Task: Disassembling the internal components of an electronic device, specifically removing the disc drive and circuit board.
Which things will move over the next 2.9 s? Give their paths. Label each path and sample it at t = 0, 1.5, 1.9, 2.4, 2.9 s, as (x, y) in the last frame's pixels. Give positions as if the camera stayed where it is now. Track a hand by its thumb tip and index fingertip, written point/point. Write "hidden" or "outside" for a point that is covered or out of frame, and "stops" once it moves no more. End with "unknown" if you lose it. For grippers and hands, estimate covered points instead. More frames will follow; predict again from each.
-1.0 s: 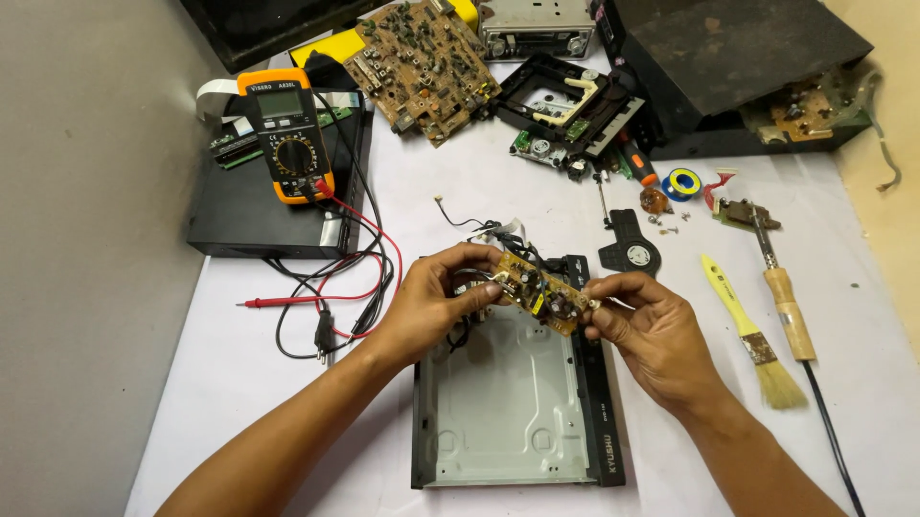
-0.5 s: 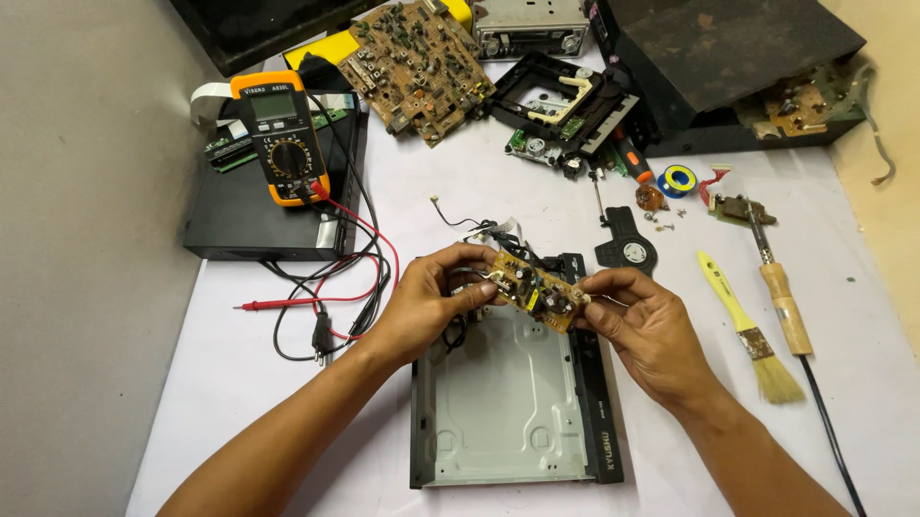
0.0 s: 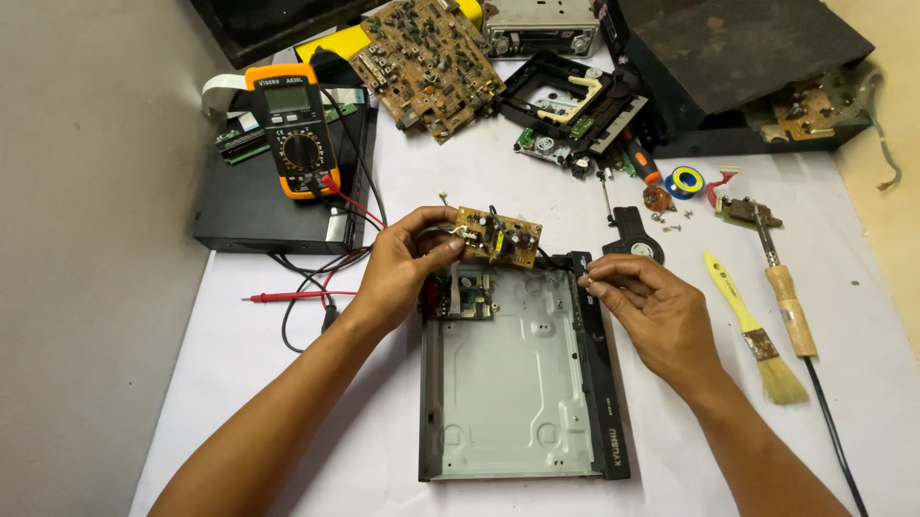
right hand: (592, 286)/(591, 272) (558, 277)/(562, 277) (564, 272)/(568, 281) (558, 273)/(566, 278) (563, 277)/(558, 277)

